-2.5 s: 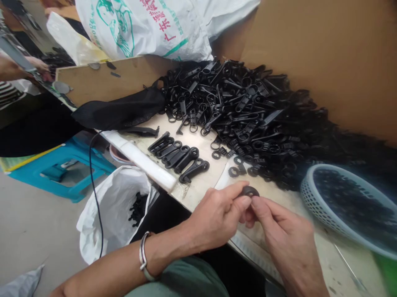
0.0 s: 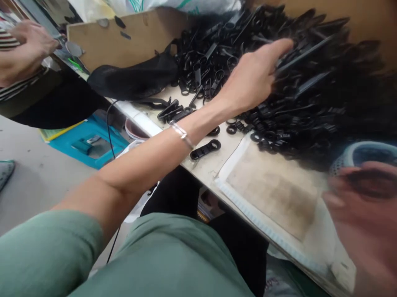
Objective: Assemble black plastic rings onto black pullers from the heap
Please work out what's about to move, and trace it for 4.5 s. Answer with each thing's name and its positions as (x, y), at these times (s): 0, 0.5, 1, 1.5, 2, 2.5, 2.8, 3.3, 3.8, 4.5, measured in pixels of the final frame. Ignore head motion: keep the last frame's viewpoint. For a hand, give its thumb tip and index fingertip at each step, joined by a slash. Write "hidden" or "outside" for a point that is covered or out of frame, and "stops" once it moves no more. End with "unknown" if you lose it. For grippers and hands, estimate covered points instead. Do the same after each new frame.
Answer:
black plastic puller: (298, 56) (269, 160) (249, 173) (252, 179) (250, 171) (246, 164) (237, 158) hidden hidden (203, 130)
black plastic ring: hidden hidden hidden (275, 171) (261, 166) (259, 167) (250, 160) hidden hidden (213, 130)
black plastic ring: hidden hidden hidden hidden hidden hidden hidden hidden (252, 132) (280, 194)
left hand: (264, 82)/(293, 57) (277, 161)/(281, 167) (251, 170)/(263, 171) (271, 199)/(282, 172) (255, 196)/(273, 172) (257, 178)/(266, 188) (251, 166)/(254, 177) (222, 145)/(229, 141) (222, 119)/(220, 127) (250, 60)/(247, 72)

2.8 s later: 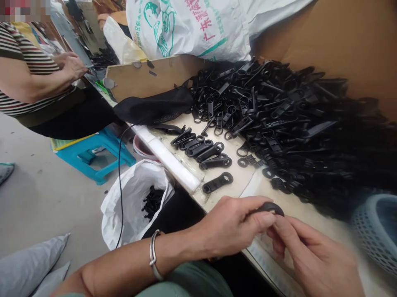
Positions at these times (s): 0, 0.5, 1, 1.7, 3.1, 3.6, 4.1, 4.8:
black plastic puller: (263, 210) hidden hidden (217, 163) stops
black plastic ring: (273, 210) hidden hidden (225, 163) stops
black plastic puller: hidden hidden hidden (261, 128) (271, 235) (268, 240) (278, 231) (284, 224)
black plastic ring: hidden hidden (268, 170) (311, 250) (297, 221) (288, 220) (289, 226) (293, 217)
left hand: (277, 219)/(279, 232) (238, 182)/(243, 177) (237, 154)/(233, 160) (267, 109)/(264, 119) (292, 216)/(294, 227) (301, 220)/(297, 223) (306, 235)/(280, 202) (304, 223)/(287, 207)
right hand: (272, 214)/(275, 246) (262, 175)/(256, 177) (270, 164)/(263, 157) (295, 243)/(286, 235) (296, 226)/(290, 212) (298, 231)/(287, 205) (306, 235)/(295, 210) (310, 226)/(288, 227)

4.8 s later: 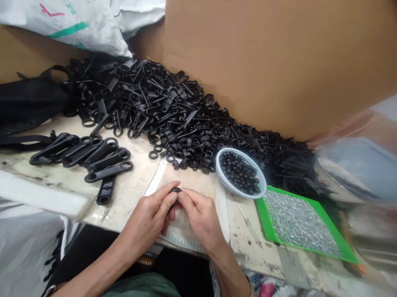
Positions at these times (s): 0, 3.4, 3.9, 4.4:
black plastic puller: (172, 200) hidden (82, 166) (82, 166)
black plastic ring: (176, 191) hidden (89, 152) (89, 152)
black plastic puller: hidden (143, 126) (177, 191) (166, 209)
left hand: (179, 193)/(180, 184) (113, 126)/(128, 129) (174, 179)/(185, 171) (180, 185)/(182, 180)

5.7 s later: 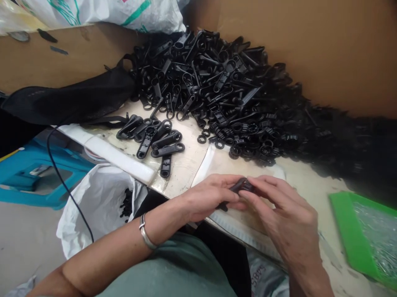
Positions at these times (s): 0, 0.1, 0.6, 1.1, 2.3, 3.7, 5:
black plastic puller: (232, 194) (233, 194) (232, 189) (225, 182) hidden hidden hidden
black plastic ring: (246, 185) (245, 185) (243, 189) (229, 181) hidden hidden hidden
black plastic ring: hidden hidden hidden hidden (241, 179) (260, 181) hidden
left hand: (250, 205)/(264, 191) (248, 205)/(265, 191) (254, 201)/(261, 192) (237, 182)/(251, 186) (193, 109)/(195, 115) (214, 117)/(217, 120) unknown
right hand: (249, 189)/(250, 181) (247, 190)/(247, 181) (253, 195)/(252, 181) (238, 182)/(240, 210) (247, 176)/(240, 171) (258, 184)/(258, 172) (246, 140)/(238, 133)

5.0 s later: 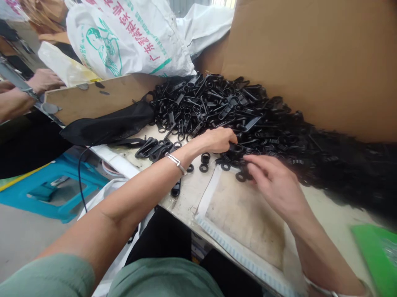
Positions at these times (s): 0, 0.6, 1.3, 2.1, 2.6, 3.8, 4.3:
black plastic puller: hidden (229, 134) (234, 190) (231, 214) (232, 215) (232, 211) (235, 216)
black plastic ring: hidden hidden (256, 200) (248, 206) (242, 206) (242, 205) (245, 210)
right hand: (250, 164)/(243, 157) (258, 154)/(257, 144) (260, 199)/(262, 188) (246, 206)/(248, 196) (244, 207)/(248, 199) (247, 209)/(248, 197) (248, 213)/(248, 199)

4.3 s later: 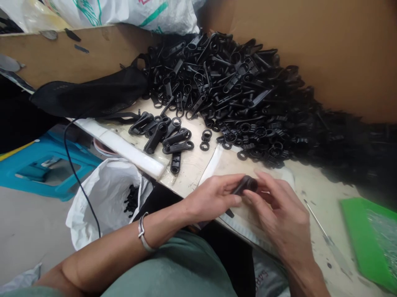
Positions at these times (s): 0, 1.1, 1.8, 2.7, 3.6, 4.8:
black plastic puller: (239, 190) (239, 190) (160, 121) (161, 134) stops
black plastic ring: (250, 184) (248, 190) (171, 120) hidden (173, 131) (173, 131)
black plastic puller: hidden hidden hidden (234, 131) (238, 189) (227, 168)
black plastic ring: hidden hidden hidden (293, 176) (250, 174) (232, 166)
left hand: (250, 205)/(267, 182) (246, 196)/(254, 201) (169, 133)/(178, 127) (230, 128)/(228, 136) (262, 194)/(272, 177) (231, 168)/(237, 163)
right hand: (250, 188)/(251, 175) (250, 192)/(243, 193) (207, 138)/(206, 128) (301, 180)/(299, 170) (255, 180)/(257, 169) (229, 166)/(229, 187)

